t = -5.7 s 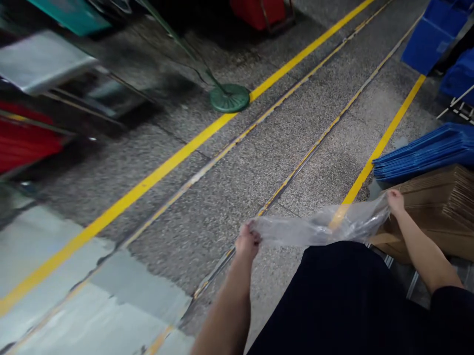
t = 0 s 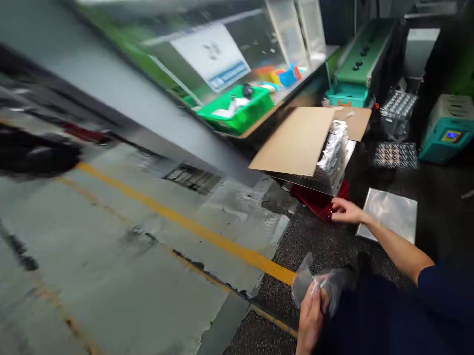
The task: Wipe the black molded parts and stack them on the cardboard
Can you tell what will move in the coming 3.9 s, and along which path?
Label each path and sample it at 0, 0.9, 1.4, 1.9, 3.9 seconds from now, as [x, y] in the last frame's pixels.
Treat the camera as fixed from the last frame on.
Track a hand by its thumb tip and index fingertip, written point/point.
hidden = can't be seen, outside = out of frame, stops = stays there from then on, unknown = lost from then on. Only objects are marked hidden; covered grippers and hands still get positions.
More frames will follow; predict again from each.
clear plastic bag: [317, 286] [352, 251] [366, 238] [409, 221] [382, 208]

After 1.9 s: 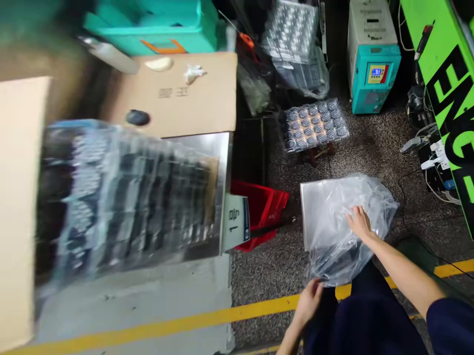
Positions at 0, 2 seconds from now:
clear plastic bag: [350, 227] [317, 213]
left hand: [323, 281]/[324, 280] [258, 229]/[249, 223]
right hand: [347, 214]/[349, 209] [357, 193]/[358, 185]

